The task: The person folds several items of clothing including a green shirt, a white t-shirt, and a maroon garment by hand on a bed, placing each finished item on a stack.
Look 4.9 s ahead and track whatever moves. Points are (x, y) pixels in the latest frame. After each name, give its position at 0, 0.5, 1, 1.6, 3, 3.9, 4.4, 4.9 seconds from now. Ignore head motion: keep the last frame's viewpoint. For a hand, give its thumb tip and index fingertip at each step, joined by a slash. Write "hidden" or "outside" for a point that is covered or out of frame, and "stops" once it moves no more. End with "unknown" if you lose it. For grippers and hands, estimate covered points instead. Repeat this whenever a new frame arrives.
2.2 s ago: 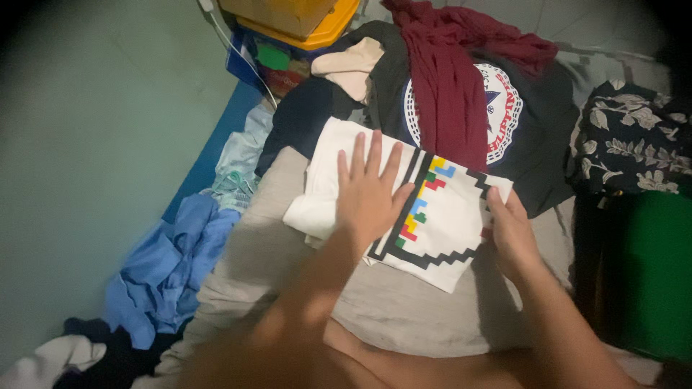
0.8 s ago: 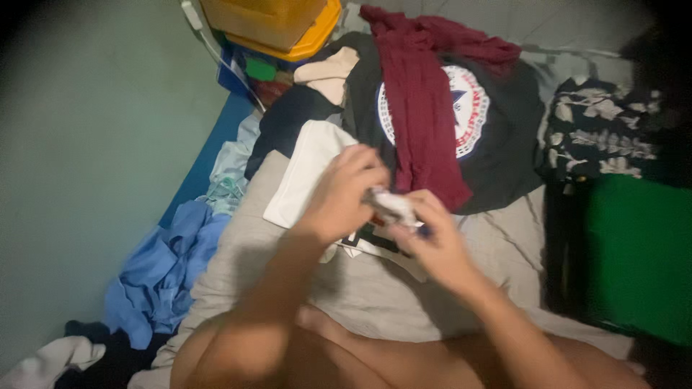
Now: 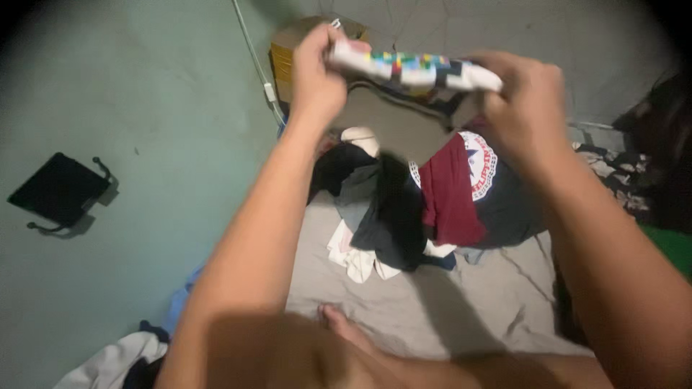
white t-shirt with pixel heart print: (405, 97) (410, 279) (417, 264) (412, 251) (407, 242) (406, 250) (467, 268) (641, 271)
left hand: (338, 71)/(346, 52) (366, 319)/(372, 316) (381, 310)/(390, 302) (376, 230)/(372, 226) (411, 266)/(402, 226) (381, 232)/(364, 214) (425, 237)/(424, 237) (639, 201)/(639, 178)
right hand: (486, 99)/(465, 72) (470, 329)/(446, 317) (472, 299)/(458, 293) (460, 227)/(454, 231) (404, 252)/(417, 220) (432, 232)/(428, 225) (522, 253)/(509, 228) (685, 337)/outside

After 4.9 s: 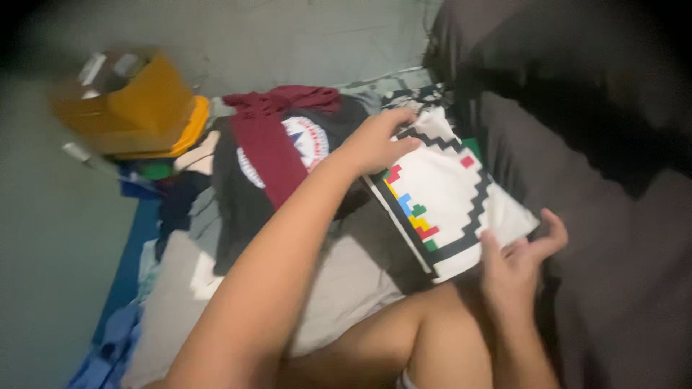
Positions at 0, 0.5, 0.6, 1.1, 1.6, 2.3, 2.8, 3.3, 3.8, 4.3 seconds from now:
white t-shirt with pixel heart print: (446, 197) (463, 199) (463, 201) (459, 190) (461, 197) (459, 193) (478, 196) stops
maroon shirt: (270, 138) (270, 138) (270, 138) (270, 138) (270, 138) (270, 138) (270, 138) (270, 138) (270, 173) (308, 212)
left hand: (417, 140)/(412, 121) (456, 149)/(459, 141) (458, 149)/(461, 133) (465, 223)/(454, 169) (473, 238)/(438, 171) (454, 241)/(438, 195) (316, 255)/(302, 234) (287, 246)/(280, 239) (275, 224)/(281, 214) (333, 323)/(323, 326)
right hand: (488, 238)/(537, 215) (477, 243)/(474, 229) (467, 254)/(476, 236) (489, 176)/(476, 161) (437, 173)/(435, 153) (438, 174)/(438, 149) (376, 204)/(374, 191) (303, 235)/(305, 209) (290, 275)/(299, 277) (336, 205)/(325, 216)

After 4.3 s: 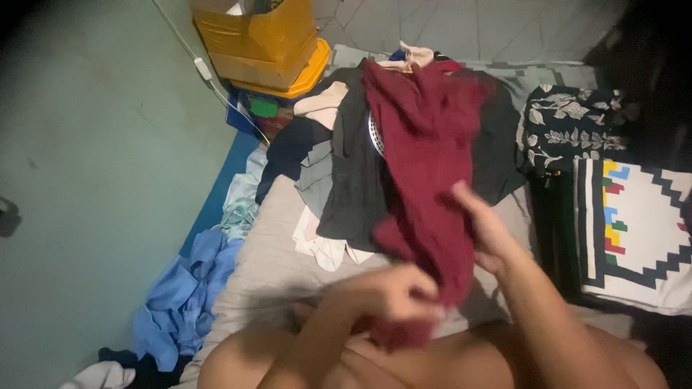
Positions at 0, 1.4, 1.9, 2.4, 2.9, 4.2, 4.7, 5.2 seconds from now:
maroon shirt: (427, 189) (418, 210) (412, 211) (411, 217) (415, 212) (468, 177) (421, 265) (382, 189)
left hand: (438, 316)/(420, 314) (377, 205)/(381, 161) (365, 226)/(366, 186) (418, 240)/(410, 219) (395, 217)/(392, 200) (262, 141)/(271, 115) (189, 289)/(191, 278) (165, 110)/(163, 100)
right hand: (460, 190)/(436, 198) (514, 169)/(510, 162) (503, 172)/(498, 163) (491, 168)/(475, 171) (532, 149)/(509, 150) outside (643, 217)/(627, 205) (601, 79)/(593, 52)

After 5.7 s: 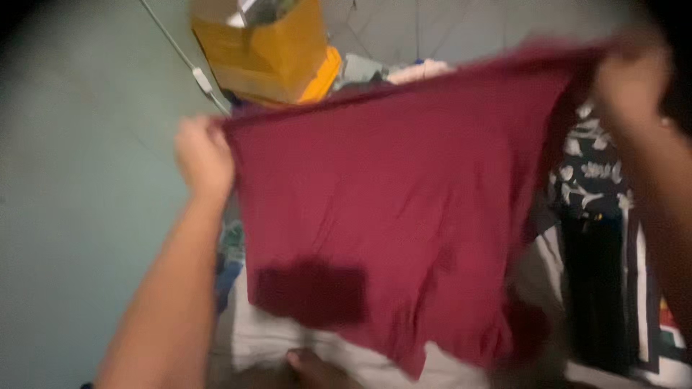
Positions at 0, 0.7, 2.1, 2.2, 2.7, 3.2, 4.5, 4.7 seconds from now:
maroon shirt: (395, 211) (416, 230) (429, 243) (426, 243) (419, 231) (430, 254) (425, 238) (424, 243)
left hand: (215, 130)/(217, 123) (312, 294)/(293, 272) (443, 353)/(481, 327) (450, 351)/(484, 328) (468, 353)/(466, 343) (470, 374)/(472, 365) (453, 317)/(450, 314) (454, 312)/(446, 298)
right hand: (584, 74)/(593, 61) (499, 297)/(540, 275) (587, 306)/(564, 301) (599, 296)/(574, 289) (560, 324)/(549, 312) (585, 368)/(552, 332) (510, 375)/(514, 325) (528, 388)/(512, 339)

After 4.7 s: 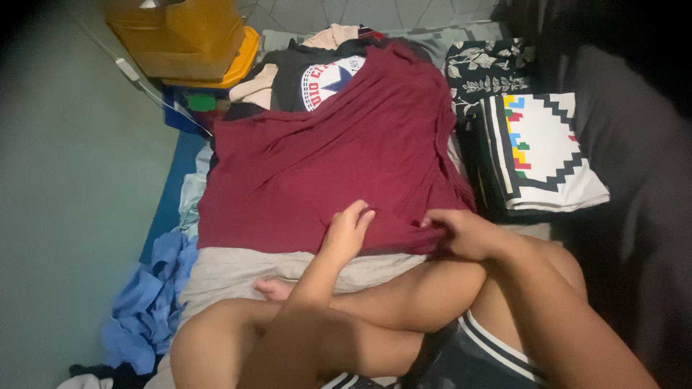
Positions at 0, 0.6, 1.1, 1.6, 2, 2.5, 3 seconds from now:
right hand: (438, 255)/(424, 226) (439, 219)/(433, 210) (431, 193)/(427, 188) (448, 246)/(442, 233) (442, 241)/(434, 222) (449, 251)/(473, 253) (463, 250)/(451, 234)

